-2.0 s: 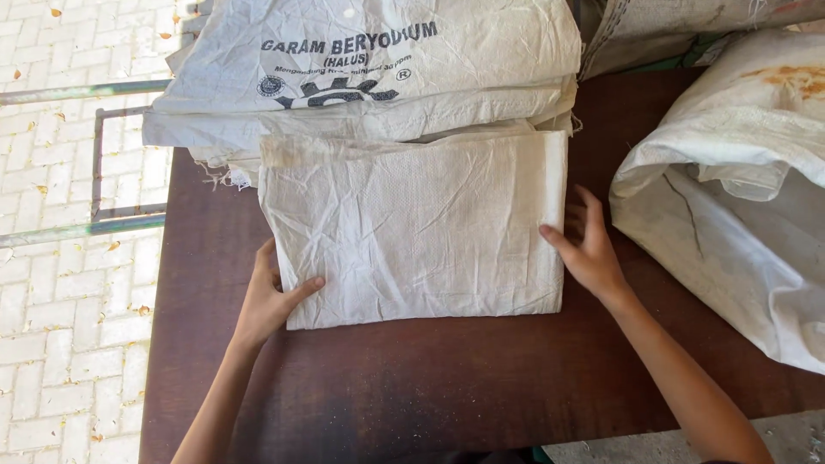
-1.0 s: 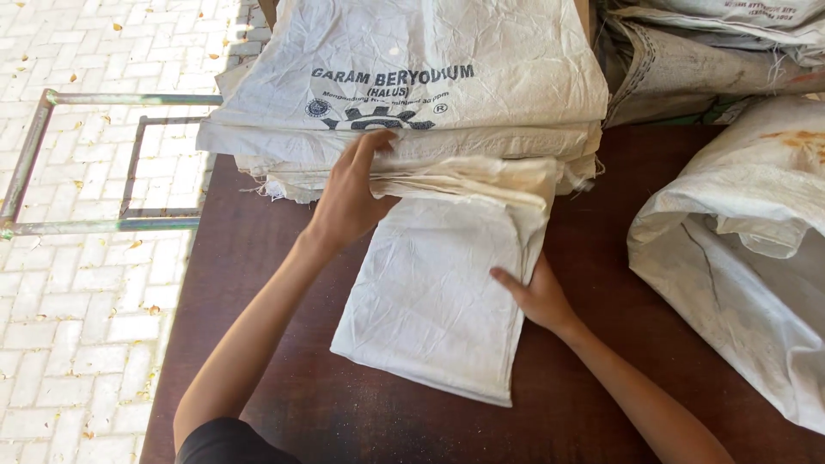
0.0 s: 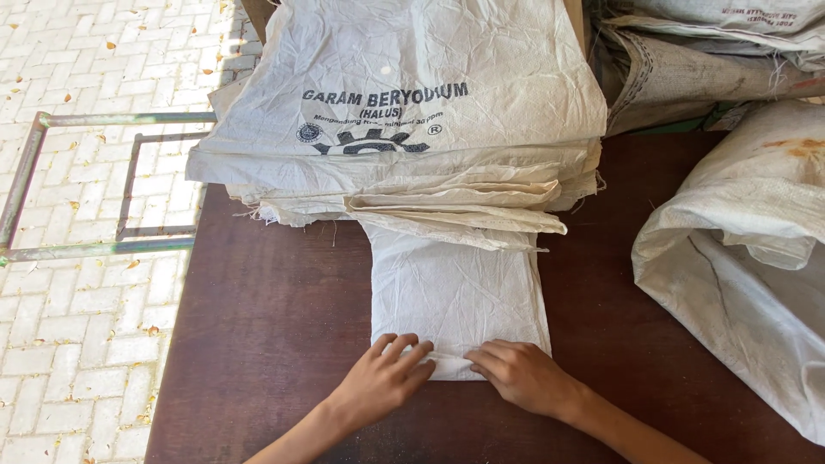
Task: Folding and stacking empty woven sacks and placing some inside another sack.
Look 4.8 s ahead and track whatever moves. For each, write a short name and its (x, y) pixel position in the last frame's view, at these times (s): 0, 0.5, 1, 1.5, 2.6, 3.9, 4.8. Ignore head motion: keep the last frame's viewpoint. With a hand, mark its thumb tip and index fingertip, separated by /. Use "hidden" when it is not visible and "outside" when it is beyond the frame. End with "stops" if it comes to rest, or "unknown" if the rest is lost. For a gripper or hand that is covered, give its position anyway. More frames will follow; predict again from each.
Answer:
folded white woven sack: (455, 286) (455, 281) (463, 282) (464, 282) (452, 290) (447, 290) (456, 326)
left hand: (414, 379)/(431, 361) (414, 369)/(429, 347) (421, 362)/(434, 342) (419, 353)/(441, 331) (426, 352)/(425, 332) (418, 354)/(417, 325) (418, 371)/(422, 334)
right hand: (475, 375)/(467, 360) (471, 383)/(469, 358) (471, 360)/(469, 343) (468, 351)/(470, 335) (472, 356)/(468, 336) (459, 368)/(461, 336) (471, 366)/(465, 341)

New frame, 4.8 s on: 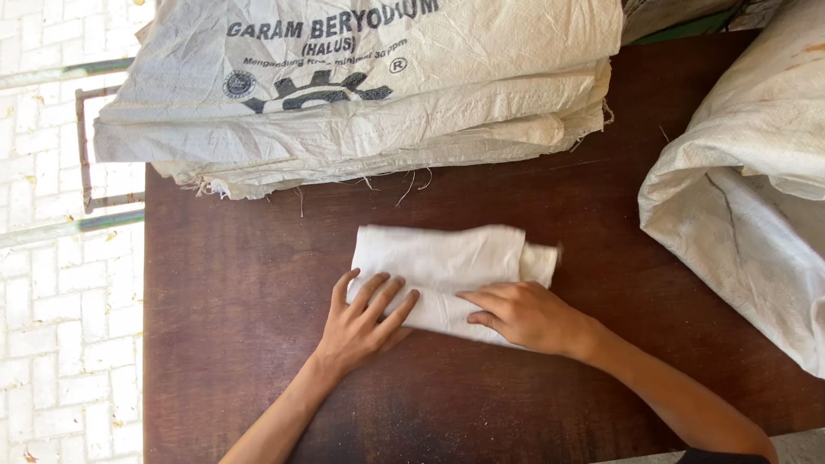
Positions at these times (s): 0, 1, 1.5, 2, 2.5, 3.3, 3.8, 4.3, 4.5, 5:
folded white woven sack: (449, 278) (446, 287) (444, 280) (443, 278) (439, 280) (440, 282) (447, 287) (701, 339) outside hidden
left hand: (413, 328)/(414, 291) (401, 314)/(402, 278) (405, 305)/(387, 265) (403, 302)/(385, 264) (401, 304)/(384, 265) (399, 304)/(383, 269) (398, 302)/(391, 266) (574, 255)/(595, 219) (759, 183)/(770, 184) (776, 163)/outside
right hand: (468, 318)/(460, 293) (464, 334)/(453, 262) (474, 316)/(465, 254) (472, 311)/(463, 252) (470, 312)/(460, 256) (470, 314)/(462, 257) (490, 331)/(471, 249) (706, 415)/(756, 346) (799, 382)/outside (751, 144)/(782, 121)

